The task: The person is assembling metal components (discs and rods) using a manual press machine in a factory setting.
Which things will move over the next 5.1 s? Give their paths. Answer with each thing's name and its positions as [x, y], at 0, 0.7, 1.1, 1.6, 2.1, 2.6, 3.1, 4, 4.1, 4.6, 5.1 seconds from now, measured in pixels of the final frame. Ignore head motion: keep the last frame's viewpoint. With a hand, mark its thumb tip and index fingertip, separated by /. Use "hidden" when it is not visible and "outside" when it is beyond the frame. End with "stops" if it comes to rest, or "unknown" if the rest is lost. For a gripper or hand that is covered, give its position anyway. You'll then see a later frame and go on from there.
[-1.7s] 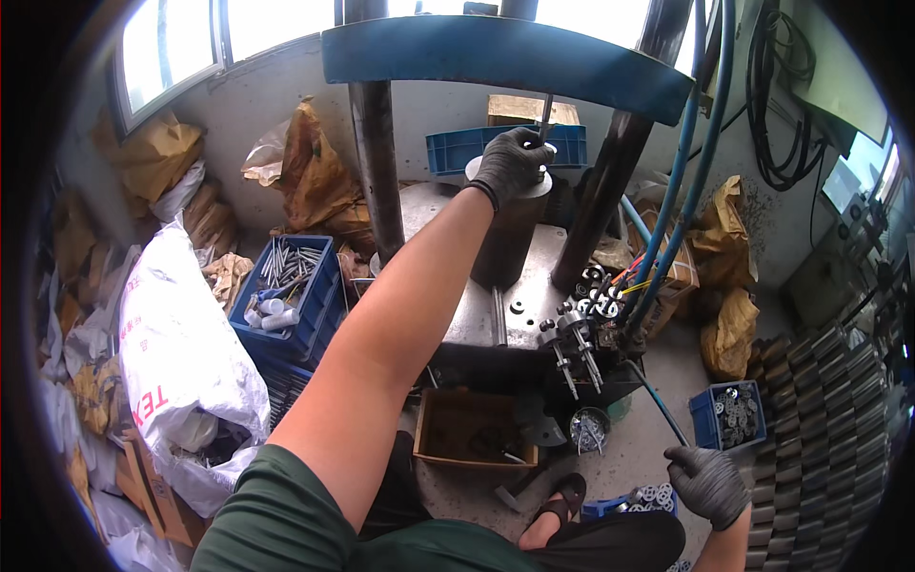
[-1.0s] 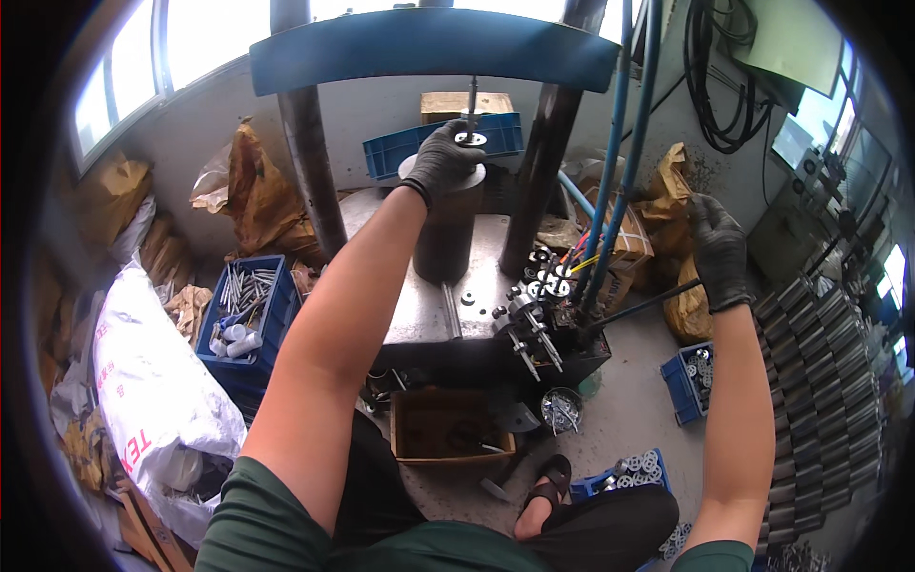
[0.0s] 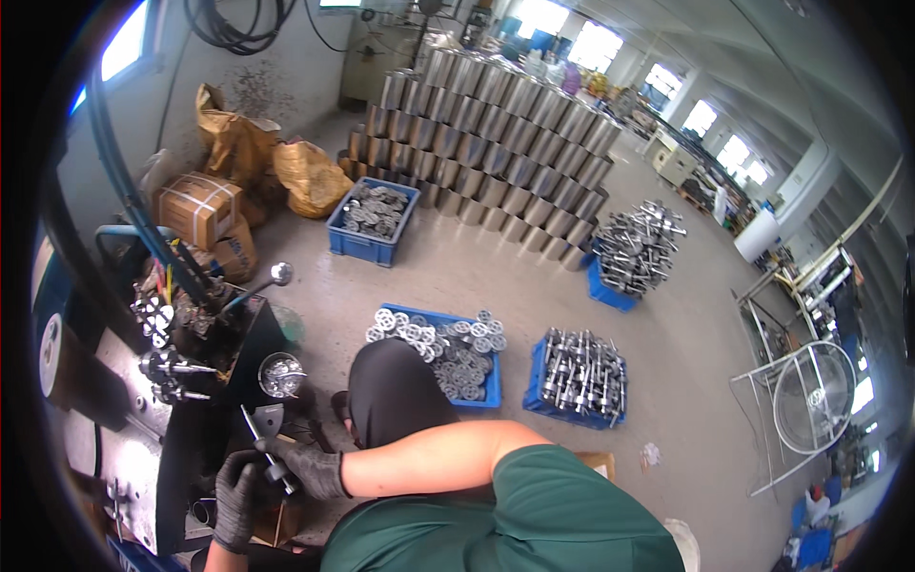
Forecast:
steel shaft with rotor and discs: [269, 455] [514, 352] [576, 404] [600, 382] hidden hidden hidden hidden hidden hidden hidden
steel shaft with rotor and discs: [114, 500] [114, 500] [114, 500] [114, 500] [114, 500] [114, 500] [118, 504] [111, 494] [113, 498] [115, 502] [108, 473]
left hand: [255, 468]/[259, 460] [244, 466]/[241, 452] [252, 496]/[251, 480] [251, 507]/[246, 493] [210, 461]/[205, 448] [110, 510]/[111, 509] [112, 513]/[113, 511] [100, 467]/[103, 465] [100, 467]/[104, 468] [109, 474]/[111, 473] [122, 468]/[113, 456]
right hand: [256, 445]/[259, 463] [509, 359]/[502, 344] [567, 409]/[572, 408] [593, 390]/[599, 391] [595, 352]/[598, 346] [305, 354]/[291, 348] [288, 423]/[281, 415] [294, 434]/[283, 426] [287, 443]/[272, 436] [161, 442]/[152, 436] [150, 399]/[147, 388]

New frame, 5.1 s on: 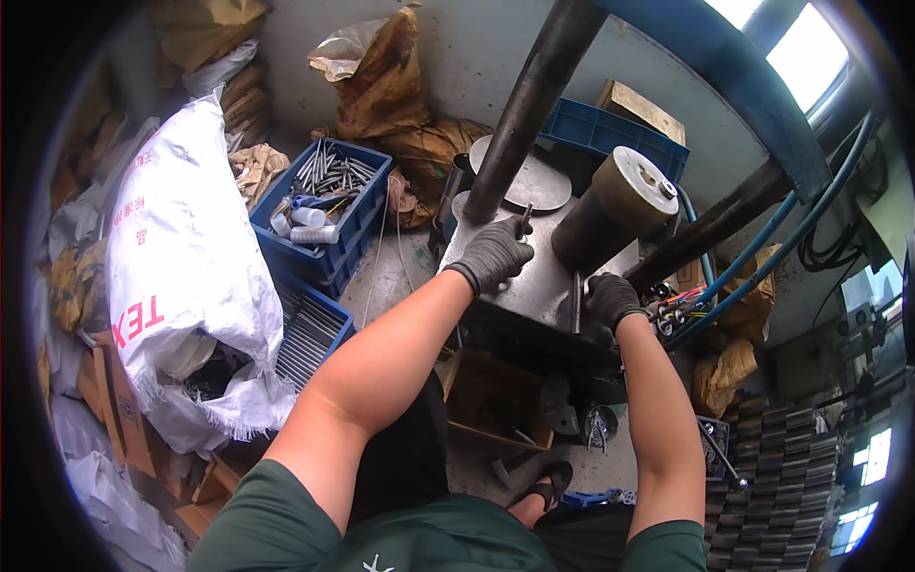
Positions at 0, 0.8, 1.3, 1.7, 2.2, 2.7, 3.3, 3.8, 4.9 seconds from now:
steel shaft with rotor and discs: [519, 235] [533, 246] [534, 247] [534, 245] [605, 287] [635, 338] [662, 363] [728, 242] [689, 160]
small metal spacer ring: [589, 287] [667, 192] [661, 186] [668, 184] [665, 181] [665, 181] [665, 181] [665, 181] hidden
left hand: [519, 252]/[524, 236] [529, 258]/[529, 239] [530, 259]/[522, 253] [533, 269]/[526, 255] [608, 303]/[614, 299] [647, 367]/[642, 354] [668, 389]/[666, 373] [705, 253]/[700, 234] [684, 174]/[677, 146]
right hand: [585, 298]/[589, 291] [670, 210]/[674, 202] [660, 187]/[665, 185] [671, 192]/[679, 185] [619, 385]/[623, 371] [635, 395]/[643, 384] [650, 401]/[656, 401] [660, 430]/[660, 418] [620, 482]/[619, 468]

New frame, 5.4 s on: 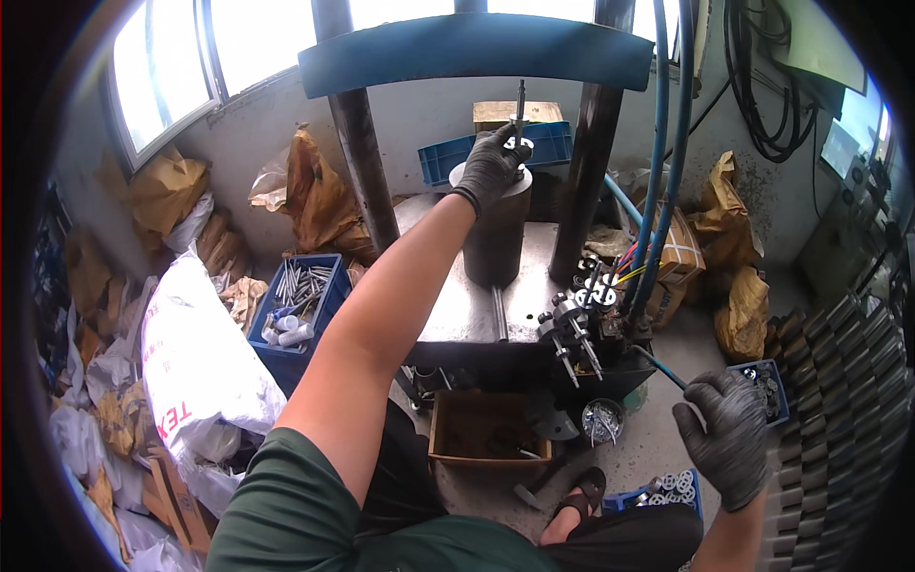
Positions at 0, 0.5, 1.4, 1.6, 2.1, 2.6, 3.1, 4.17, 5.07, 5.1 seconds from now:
steel shaft with rotor and discs: [518, 139] [522, 137] [522, 137] [528, 134] [520, 133] [520, 136] [521, 136] [523, 137] [498, 135] [478, 138]
blue press lever with ball knob: [669, 375] [668, 386] [666, 389] [677, 379] [688, 341] [664, 398] [665, 393] [666, 389] [696, 251] [690, 262]
left hand: [532, 151]/[526, 131] [532, 149]/[525, 128] [535, 147]/[524, 131] [536, 146]/[525, 137] [536, 146]/[528, 141] [535, 147]/[523, 142] [534, 146]/[522, 140] [536, 149]/[525, 140] [513, 159]/[514, 136] [507, 162]/[506, 138]
right hand: [682, 414]/[693, 399] [680, 453]/[681, 441] [681, 459]/[682, 444] [715, 401]/[717, 385] [733, 296]/[735, 281] [667, 472]/[671, 464] [674, 463]/[675, 451] [688, 445]/[687, 428] [722, 214]/[723, 229] [720, 218]/[721, 234]

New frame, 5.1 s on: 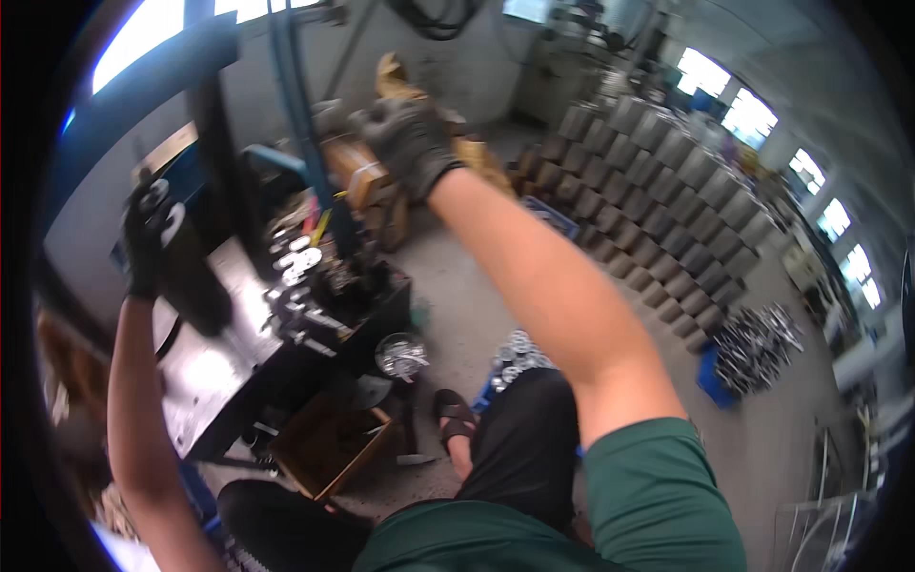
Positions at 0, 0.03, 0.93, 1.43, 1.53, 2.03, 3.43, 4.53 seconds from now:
steel shaft with rotor and discs: [152, 186] [137, 203] [397, 445] [365, 408] [376, 405] [412, 432] [678, 446] hidden
blue press lever with ball knob: [347, 160] [345, 174] [421, 273] stops
left hand: [173, 197]/[165, 175] [168, 205]/[159, 183] [384, 425]/[385, 405] [361, 407]/[357, 385] [369, 409]/[365, 383] [360, 390]/[360, 360] [320, 443]/[323, 432] [237, 397]/[235, 383]
right hand: [364, 108]/[377, 121] [363, 114]/[377, 127] [383, 378]/[375, 404] [394, 394]/[386, 400] [405, 389]/[396, 391] [410, 382]/[393, 397] [674, 457]/[678, 457] [418, 412]/[415, 403]

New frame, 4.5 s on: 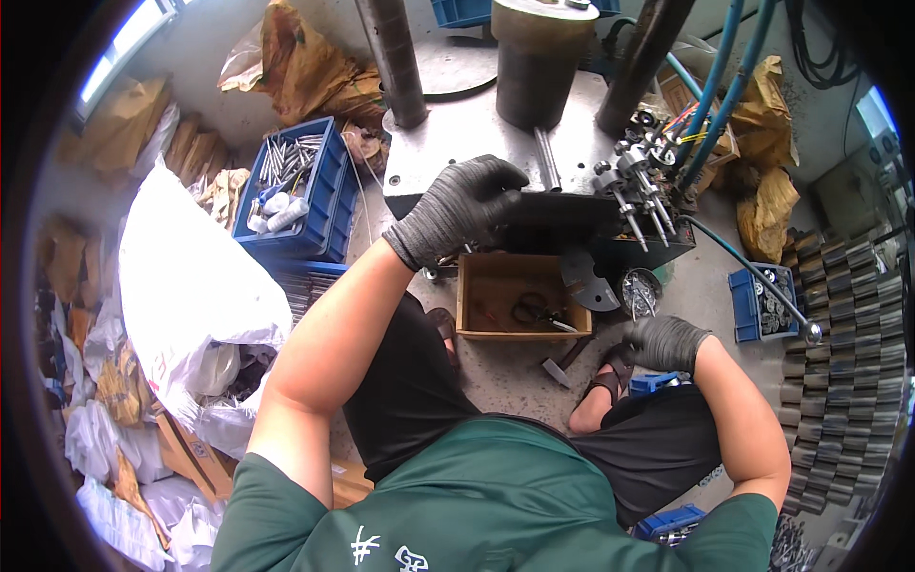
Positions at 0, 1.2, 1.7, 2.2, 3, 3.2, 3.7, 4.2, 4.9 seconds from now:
black-handled scissors: [533, 310] [552, 321] [523, 309] [493, 296] stops
left hand: [515, 199]/[520, 186] [565, 324]/[566, 314] [540, 312]/[536, 297] [565, 315]/[563, 307] [566, 305]/[569, 292] [565, 307]/[565, 296] [570, 305]/[566, 296] [567, 306]/[567, 299] [538, 306]/[535, 299]

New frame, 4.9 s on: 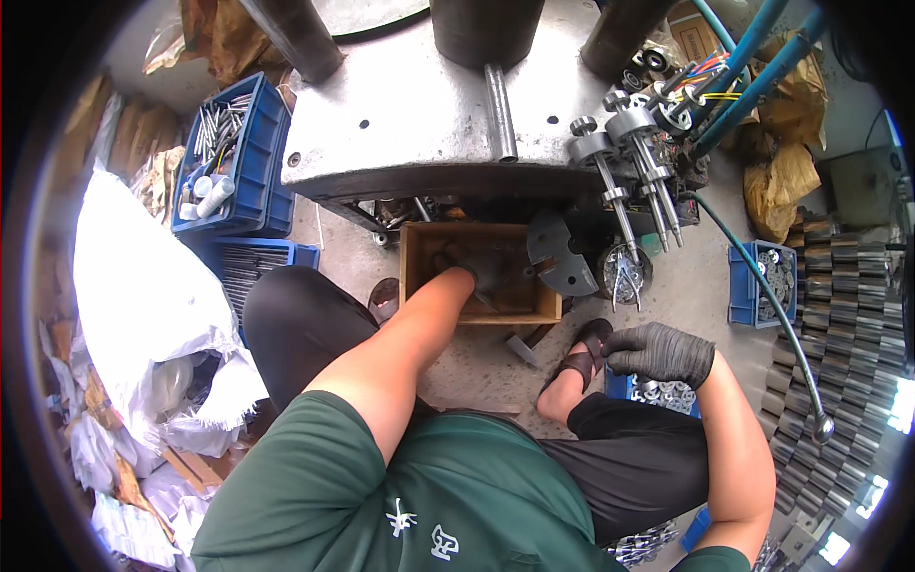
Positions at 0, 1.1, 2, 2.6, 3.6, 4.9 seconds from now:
left hand: [503, 273]/[502, 263] [539, 283]/[542, 262] [541, 322]/[557, 304] [490, 282]/[510, 267] [576, 307]/[585, 298] [562, 312]/[567, 301]
right hand: [615, 364]/[607, 355] [623, 372]/[610, 359] [604, 340]/[600, 333] [609, 327]/[610, 306] [589, 287]/[571, 290] [555, 299]/[549, 294]

